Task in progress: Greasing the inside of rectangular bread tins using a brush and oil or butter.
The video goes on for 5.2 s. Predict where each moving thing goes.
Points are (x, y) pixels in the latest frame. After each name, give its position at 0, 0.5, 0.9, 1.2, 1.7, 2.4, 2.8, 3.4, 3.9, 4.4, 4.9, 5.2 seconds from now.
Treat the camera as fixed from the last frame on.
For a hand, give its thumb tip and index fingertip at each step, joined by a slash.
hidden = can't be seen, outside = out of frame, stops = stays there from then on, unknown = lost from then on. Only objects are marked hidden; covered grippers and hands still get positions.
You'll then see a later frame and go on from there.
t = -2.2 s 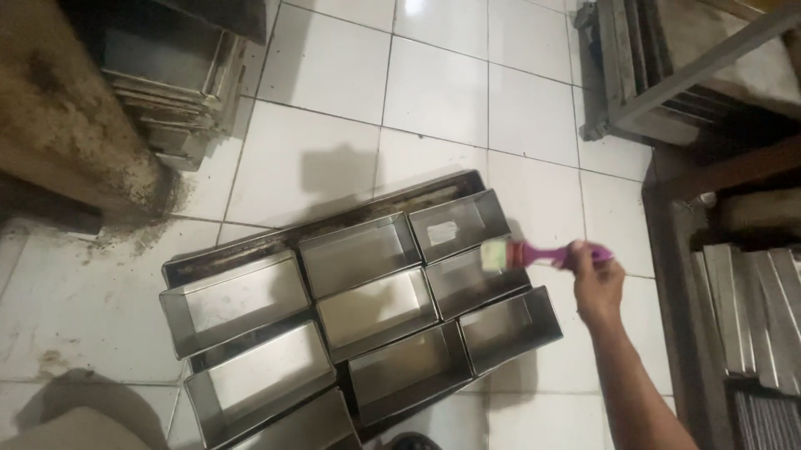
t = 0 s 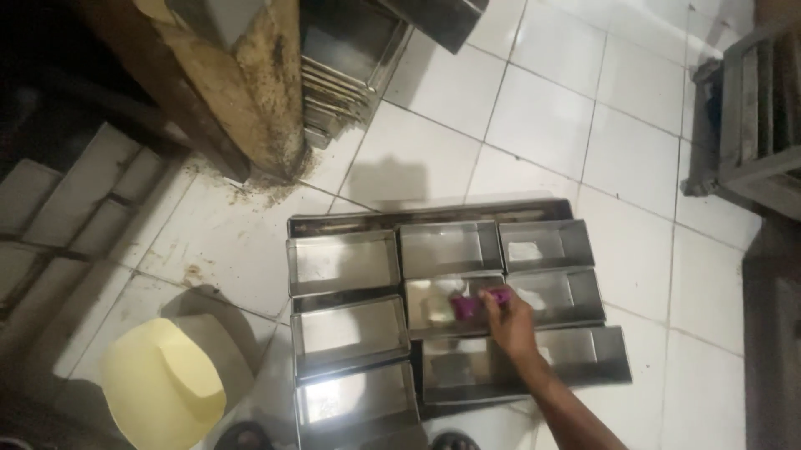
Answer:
purple-handled pastry brush: (473, 302) (455, 253) (473, 246) (350, 263) (380, 311) (486, 263) (501, 417) (419, 401) (511, 292) (519, 299) (522, 319) (534, 326)
rectangular metal bread tin: (357, 406) (357, 406) (357, 406) (364, 408) (362, 411) outside outside (406, 391) (469, 396) (479, 376) (498, 406) (472, 404)
right hand: (481, 295)/(485, 298) (474, 243)/(475, 247) (493, 240)/(490, 238) (362, 258)/(362, 253) (394, 297)/(389, 293) (550, 256)/(536, 247) (606, 426)/(554, 366) (481, 430)/(436, 394) (557, 324)/(505, 291) (531, 325)/(538, 317) (571, 313)/(551, 318) (569, 329)/(540, 315)

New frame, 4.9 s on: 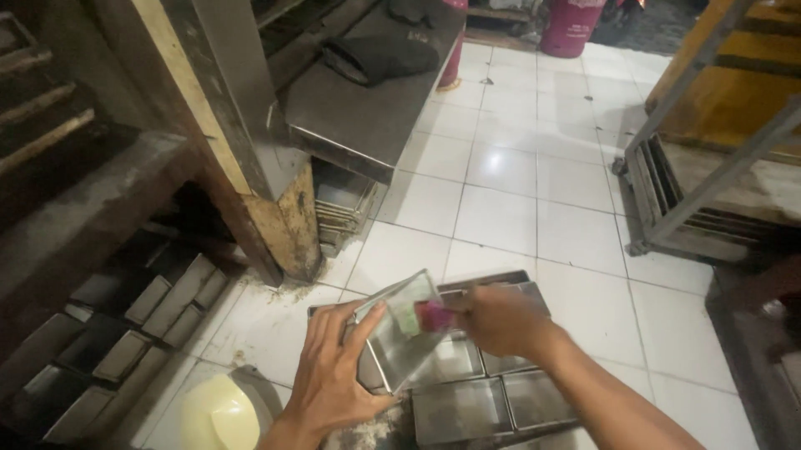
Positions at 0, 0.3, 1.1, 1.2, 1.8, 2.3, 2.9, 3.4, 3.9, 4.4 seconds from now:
purple-handled pastry brush: (441, 316) (453, 323) (410, 331) (398, 335) (436, 325) (443, 332) (422, 372) (400, 381) (417, 367) (455, 349)
rectangular metal bread tin: (400, 331) (391, 337) (389, 346) (395, 349) (380, 368) (386, 385) (406, 425) (422, 432) (430, 395) (394, 355)
left hand: (396, 385)/(385, 305) (391, 395)/(386, 312) (391, 405)/(358, 300) (389, 402)/(352, 292) (376, 399)/(324, 285) (377, 412)/(333, 293) (350, 410)/(365, 315) (362, 419)/(382, 325) (395, 445)/(365, 307) (363, 407)/(380, 368)
right hand: (464, 307)/(459, 314) (469, 318)/(459, 318) (425, 337)/(400, 326) (424, 341)/(400, 329) (462, 321)/(442, 321) (465, 325)/(445, 324) (463, 353)/(423, 361) (428, 374)/(410, 388) (453, 363)/(415, 357) (493, 341)/(461, 342)

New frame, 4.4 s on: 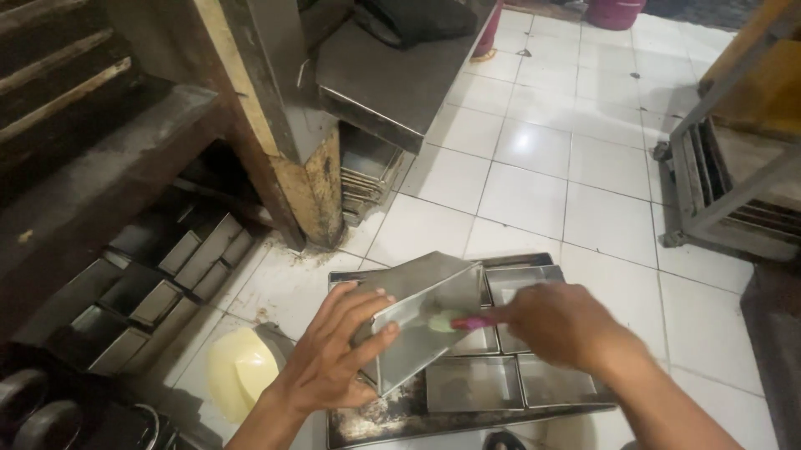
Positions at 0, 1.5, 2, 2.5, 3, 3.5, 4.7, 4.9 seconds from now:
purple-handled pastry brush: (474, 323) (463, 269) (484, 304) (458, 297) (503, 268) (491, 267) (446, 283) (412, 308)
rectangular metal bread tin: (422, 321) (423, 316) (412, 313) (423, 340) (382, 392) (367, 407) (378, 407) (378, 407)
rectangular metal bread tin: hidden hidden hidden (378, 339) (378, 339) (378, 339) (397, 296) (425, 293)
left hand: (379, 371)/(400, 334) (409, 371)/(388, 293) (404, 378)/(371, 270) (407, 393)/(357, 262) (372, 427)/(363, 337) (355, 402)/(328, 375) (394, 359)/(358, 271) (413, 356)/(385, 278)
right hand: (514, 317)/(481, 315) (487, 284)/(472, 276) (506, 312)/(479, 304) (493, 309)/(470, 302) (528, 285)/(505, 268) (520, 288)/(497, 266) (458, 291)/(442, 284) (430, 316)/(400, 301)

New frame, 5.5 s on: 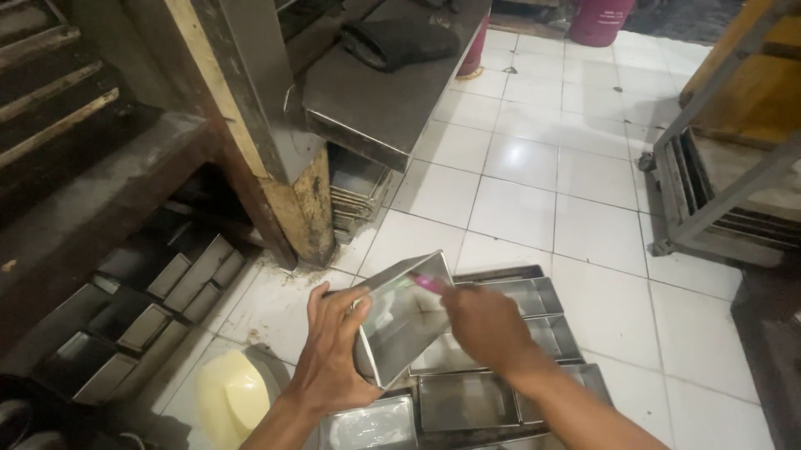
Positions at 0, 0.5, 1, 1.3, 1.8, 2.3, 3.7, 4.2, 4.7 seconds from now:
purple-handled pastry brush: (429, 285) (448, 296) (452, 307) (456, 285) (474, 295) (425, 351) (442, 382) (408, 374) (442, 340)
rectangular metal bread tin: (403, 318) (414, 316) (415, 321) (409, 323) (393, 316) (412, 337) (413, 342) (424, 412) (425, 419)
left hand: (403, 379)/(368, 296) (411, 364)/(400, 320) (411, 375)/(397, 300) (404, 378)/(391, 295) (384, 368)/(388, 296) (391, 391)/(401, 349) (373, 394)/(393, 329) (374, 417)/(354, 279) (376, 416)/(375, 300)
right hand: (451, 300)/(420, 274) (463, 301)/(462, 325) (457, 309)/(438, 318) (480, 293)/(478, 308) (494, 302)/(477, 304) (450, 356)/(420, 357) (474, 392)/(448, 390) (431, 381)/(409, 373) (470, 358)/(452, 349)

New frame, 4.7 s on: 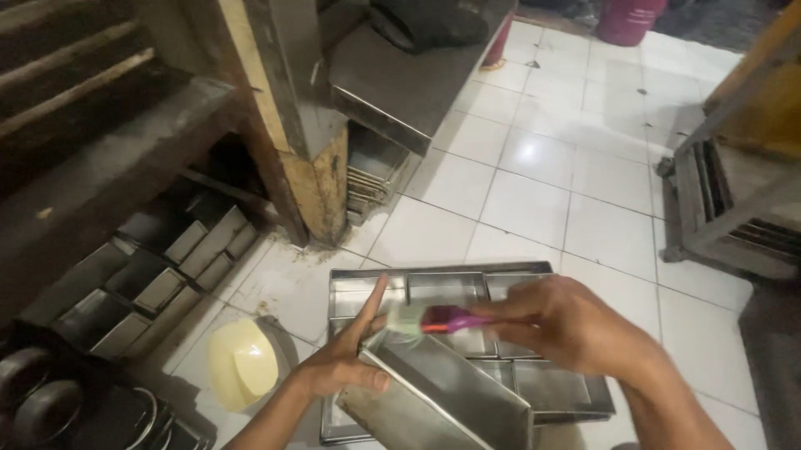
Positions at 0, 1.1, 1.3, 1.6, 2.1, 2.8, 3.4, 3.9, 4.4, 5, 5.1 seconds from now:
purple-handled pastry brush: (457, 319) (414, 310) (472, 313) (468, 330) (459, 311) (460, 299) (492, 256) (477, 261) (454, 289) (434, 298) (421, 315)
rectangular metal bread tin: (438, 394) (427, 349) (417, 343) (430, 354) (433, 352) (413, 322) (370, 336) stops
rectangular metal bread tin: (367, 295) (367, 295) (367, 295) (367, 295) (367, 295) (367, 295) (367, 295) (367, 295) (369, 284) (366, 261) (348, 250)
left hand: (387, 390)/(388, 279) (415, 377)/(354, 263) (408, 375)/(349, 257) (413, 390)/(366, 265) (417, 396)/(376, 265) (406, 372)/(357, 266) (343, 377)/(327, 306) (360, 368)/(324, 316) (349, 324)/(335, 291) (378, 297)/(342, 233) (353, 296)/(315, 224)
right hand: (484, 338)/(466, 328) (444, 310)/(429, 304) (476, 315)/(471, 314) (482, 324)/(485, 328) (486, 311)/(475, 307) (494, 301)/(477, 305) (519, 270)/(509, 265) (502, 279)/(494, 267) (482, 299)/(472, 292) (458, 300)/(447, 305) (442, 311)/(436, 317)

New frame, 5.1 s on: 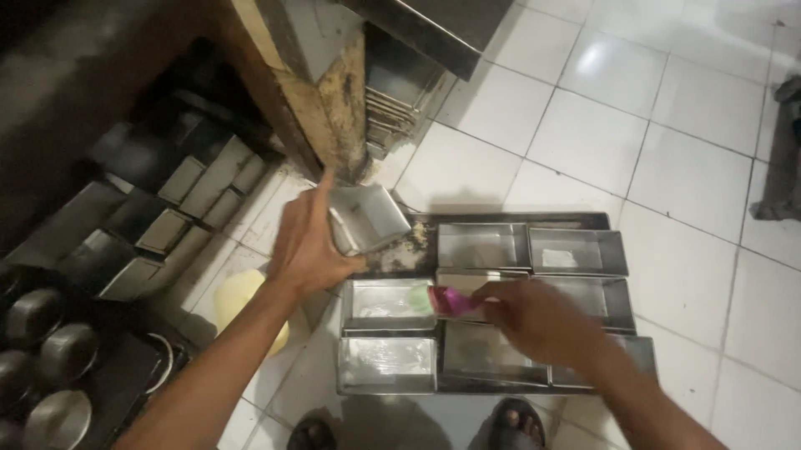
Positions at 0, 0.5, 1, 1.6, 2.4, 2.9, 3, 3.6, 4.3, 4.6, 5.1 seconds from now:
purple-handled pastry brush: (456, 301) (379, 309) (369, 300) (397, 288) (487, 253) (495, 266) (440, 302) (449, 331) (529, 260) (565, 266) (554, 272)
rectangular metal bread tin: (367, 219) (213, 230) (173, 244) (199, 256) (401, 303) (485, 329) (489, 330) (464, 294) (466, 307) (445, 302) (447, 302)
left hand: (372, 264)/(328, 169) (303, 287)/(154, 193) (293, 295)/(133, 198) (316, 309)/(177, 196) (413, 329)/(338, 241) (443, 356)/(420, 279) (441, 354)/(428, 271) (442, 337)/(444, 291) (445, 353)/(456, 256) (433, 348)/(445, 246) (429, 343)/(437, 257)
right hand: (484, 303)/(473, 305) (400, 312)/(407, 316) (379, 310)/(362, 301) (396, 301)/(402, 299) (526, 275)/(488, 251) (531, 288)/(503, 251) (480, 315)/(438, 277) (485, 329)/(460, 325) (566, 267)/(544, 267) (593, 281)/(577, 276) (594, 297)/(575, 279)

